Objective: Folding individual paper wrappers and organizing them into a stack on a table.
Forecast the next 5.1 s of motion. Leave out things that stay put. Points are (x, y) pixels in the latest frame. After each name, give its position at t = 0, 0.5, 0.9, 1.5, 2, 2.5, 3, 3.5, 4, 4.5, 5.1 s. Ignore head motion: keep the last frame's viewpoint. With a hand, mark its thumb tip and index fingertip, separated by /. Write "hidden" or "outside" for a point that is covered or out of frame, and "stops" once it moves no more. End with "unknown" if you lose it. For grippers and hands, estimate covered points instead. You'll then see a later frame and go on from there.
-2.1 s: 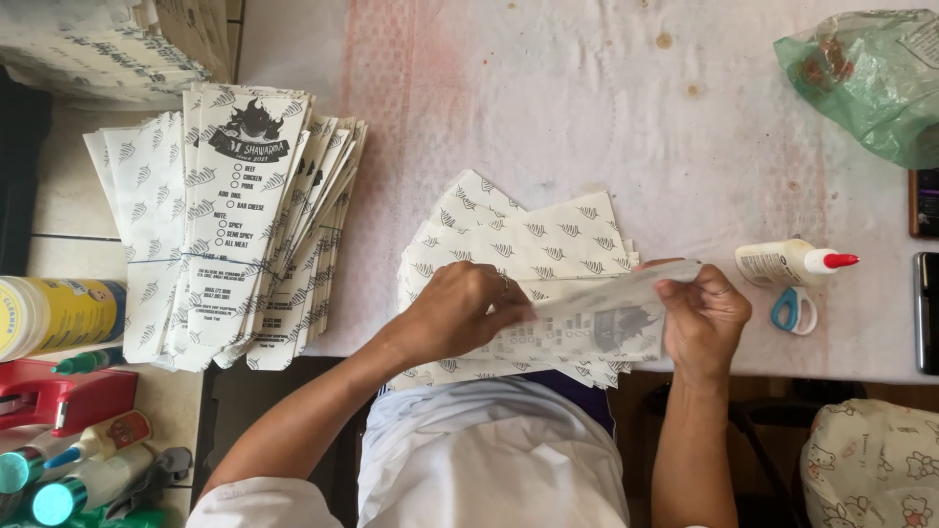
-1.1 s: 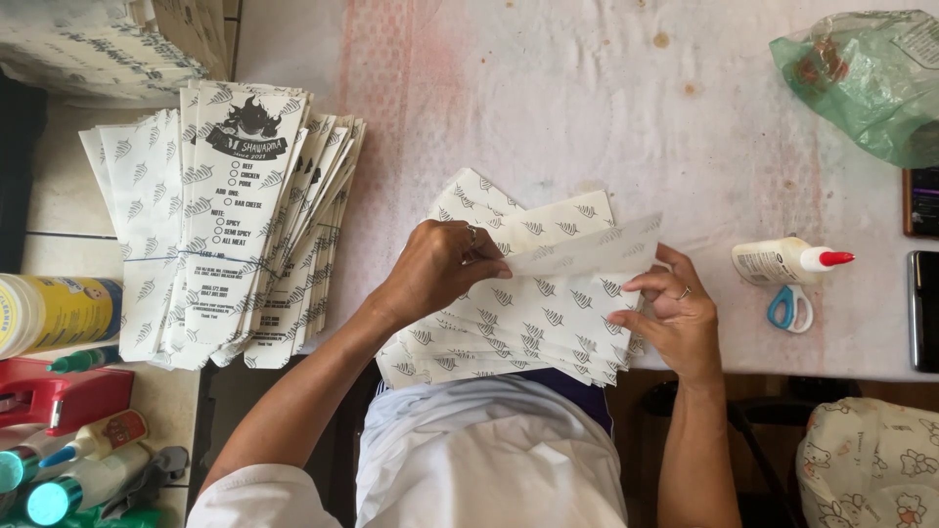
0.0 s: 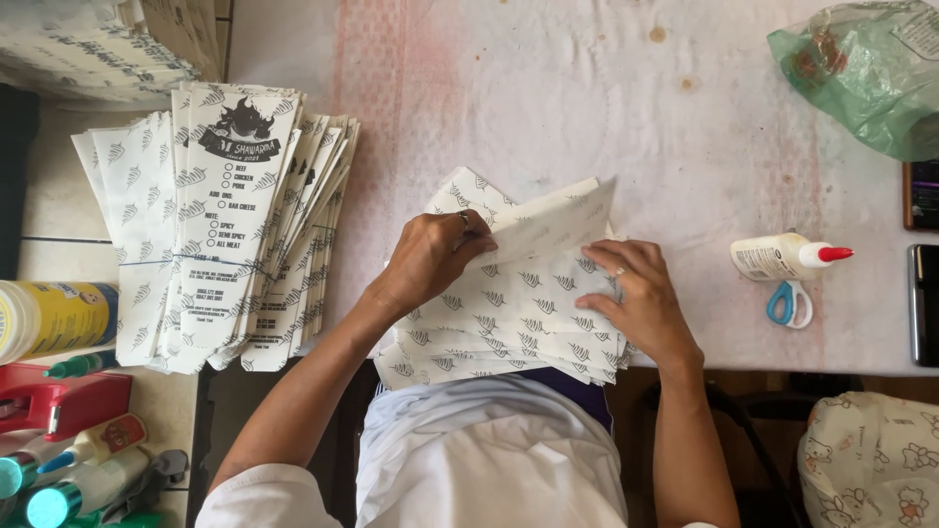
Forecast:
printed paper wrapper: (521, 293) (521, 314) (607, 293) (514, 295) (514, 295) hidden hidden hidden hidden hidden hidden
printed paper wrapper: (230, 216) (230, 216) (230, 216) (237, 192) (324, 141) (540, 269) (541, 270) (543, 270) (552, 297) (554, 292) (594, 321)
left hand: (486, 244)/(485, 237) (488, 236)/(485, 241) (452, 318)/(464, 296) (273, 214)/(246, 216) (292, 186)/(312, 186) (522, 316)/(524, 267) (524, 312)/(510, 294) (514, 305)/(506, 293) (504, 284)/(497, 289) (503, 295)/(496, 289) (500, 316)/(492, 315)
right hand: (580, 297)/(584, 250) (604, 316)/(612, 300) (692, 274)/(727, 251) (615, 282)/(646, 254) (632, 275)/(654, 247) (611, 278)/(640, 238) (637, 276)/(637, 247) (652, 272)/(644, 253) (644, 275)/(666, 236) (619, 289)/(651, 261) (734, 295)/(729, 294)

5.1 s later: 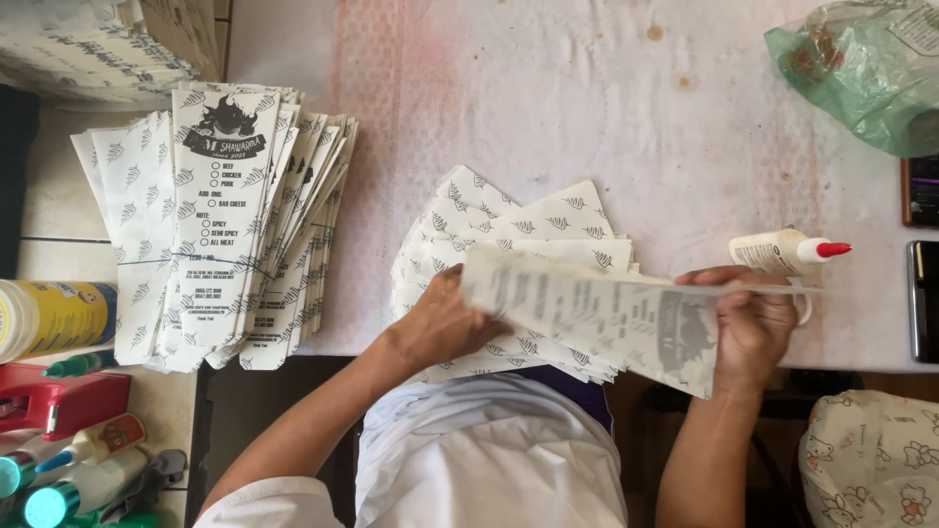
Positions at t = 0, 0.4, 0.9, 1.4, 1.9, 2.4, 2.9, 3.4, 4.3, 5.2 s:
printed paper wrapper: (594, 315) (561, 315) (564, 312) (564, 300) (563, 294) (687, 256) (538, 290) (518, 291) (518, 291) hidden
printed paper wrapper: (219, 214) (219, 214) (219, 214) (219, 214) (219, 214) (219, 214) (219, 214) (226, 191) (262, 146) (543, 266)
left hand: (500, 311)/(492, 311) (510, 283)/(510, 275) (520, 297)/(516, 296) (521, 296)/(512, 296) (523, 305)/(508, 295) (516, 275)/(511, 283) (342, 226)/(343, 226) (260, 194)/(235, 199) (263, 179)/(276, 184) (521, 306)/(511, 287)
right hand: (734, 289)/(729, 288) (655, 281)/(654, 290) (639, 273)/(631, 265) (631, 284)/(639, 264) (625, 290)/(657, 263) (829, 290)/(895, 261) (642, 302)/(650, 304) (611, 315)/(604, 328) (574, 311)/(567, 268) (628, 261)/(634, 227)

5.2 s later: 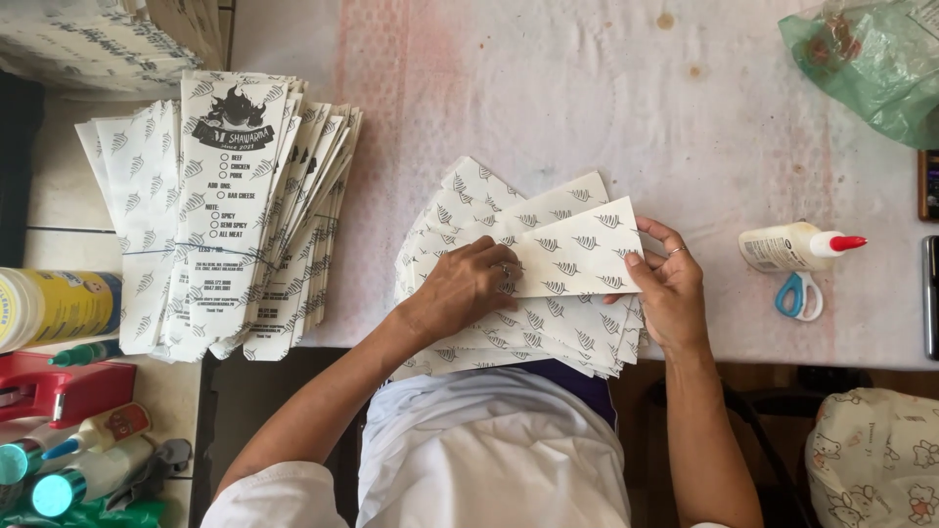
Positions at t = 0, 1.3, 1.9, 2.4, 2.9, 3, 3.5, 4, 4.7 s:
printed paper wrapper: (543, 260) (559, 275) (559, 279) (623, 321) (575, 293) (578, 297) (564, 281) (707, 365) (509, 292)
left hand: (521, 300)/(511, 281) (508, 279)/(497, 269) (511, 266)/(497, 260) (509, 303)/(504, 303) (511, 290)/(507, 285) (510, 286)/(505, 282) (497, 264)/(492, 260) (495, 296)/(491, 295) (273, 195)/(246, 199)
right hand: (630, 255)/(636, 220) (617, 277)/(657, 244) (619, 283)/(647, 246) (725, 285)/(754, 260) (654, 280)/(677, 251) (651, 282)/(695, 251) (634, 304)/(649, 285) (863, 313)/(847, 314) (618, 311)/(604, 308)

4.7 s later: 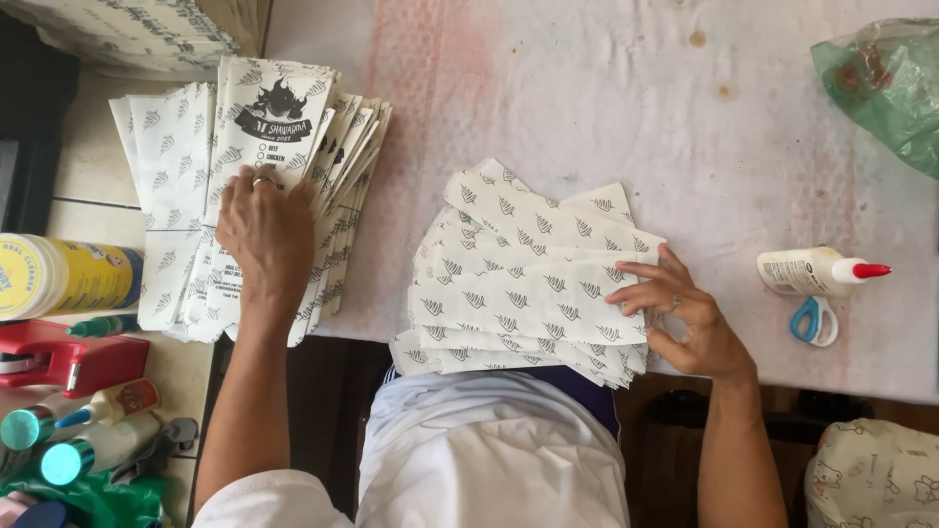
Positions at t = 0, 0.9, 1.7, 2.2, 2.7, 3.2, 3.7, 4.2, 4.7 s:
printed paper wrapper: (267, 173) (578, 279) (577, 286) (583, 294) (638, 302) (611, 322) (589, 316) (567, 316) (606, 381)
left hand: (306, 185)/(278, 187) (549, 328)/(548, 272) (537, 284)/(527, 282) (533, 287)/(524, 281) (506, 248)/(505, 243) (510, 287)/(508, 260) (531, 301)/(521, 300) (524, 298)/(511, 291) (513, 301)/(511, 284)
right hand: (639, 325)/(626, 321) (647, 278)/(678, 237) (712, 287)/(666, 247) (640, 291)/(662, 280) (796, 310)/(809, 313) (756, 291)/(757, 282) (674, 290)/(669, 284) (620, 359)/(621, 343) (673, 367)/(669, 355)

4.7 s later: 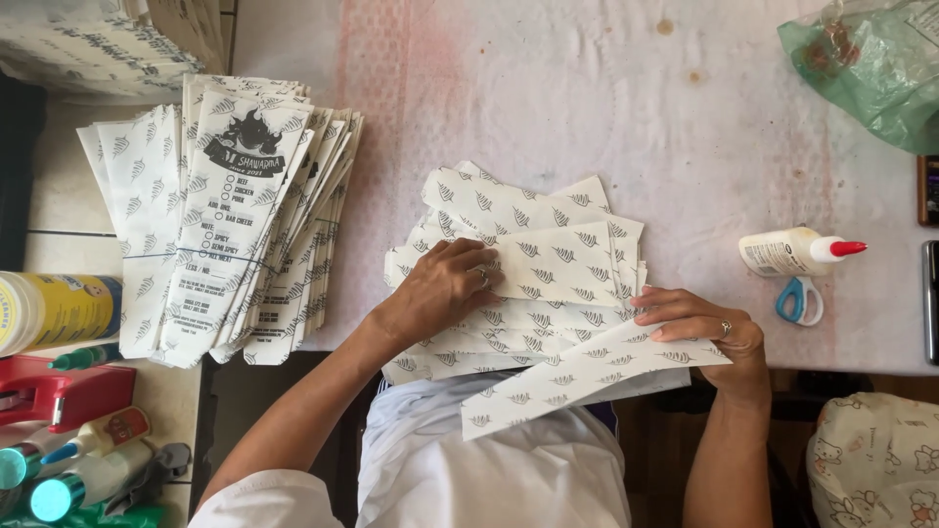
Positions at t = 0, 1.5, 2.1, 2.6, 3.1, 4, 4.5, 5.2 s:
printed paper wrapper: (587, 374) (552, 289) (557, 287) (696, 327) (534, 293) (514, 301) hidden hidden
printed paper wrapper: (230, 220) (230, 220) (230, 220) (230, 220) (230, 220) (248, 209) (546, 291) (547, 288)
left hand: (494, 299)/(492, 282) (515, 277)/(504, 279) (520, 290)/(498, 287) (495, 273)/(490, 272) (369, 238)/(369, 231) (307, 190)/(300, 181) (552, 283)/(556, 232) (521, 324)/(518, 307)
right hand: (655, 355)/(651, 342) (706, 299)/(654, 297) (629, 289)/(666, 270) (822, 324)/(833, 316) (654, 299)/(662, 298) (631, 305)/(619, 308) (630, 278)/(652, 231) (650, 260)/(646, 239)

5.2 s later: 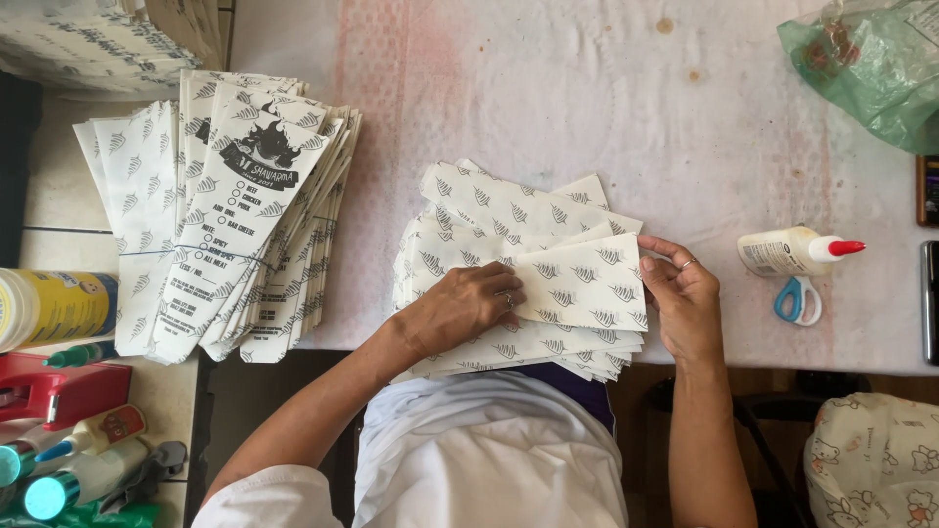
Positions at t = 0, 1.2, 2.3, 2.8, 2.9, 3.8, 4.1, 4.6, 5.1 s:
printed paper wrapper: (543, 286) (565, 300) (568, 311) (589, 304) (654, 294) (513, 273) (513, 273) hidden hidden
printed paper wrapper: (238, 220) (238, 220) (238, 220) (238, 220) (238, 220) (235, 199) (273, 162) (541, 276) (539, 275)
left hand: (516, 322)/(513, 305) (511, 288)/(498, 279) (511, 313)/(506, 305) (497, 281)/(490, 277) (481, 261)/(482, 266) (285, 201)/(251, 186) (310, 177)/(320, 191) (528, 333)/(535, 265) (506, 314)/(501, 297)
right hand: (646, 259)/(643, 237) (621, 298)/(657, 277) (637, 293)/(664, 268) (676, 318)/(710, 252) (777, 330)/(799, 282) (615, 304)/(609, 331) (619, 303)/(612, 302) (615, 278)/(640, 230) (629, 268)/(634, 237)

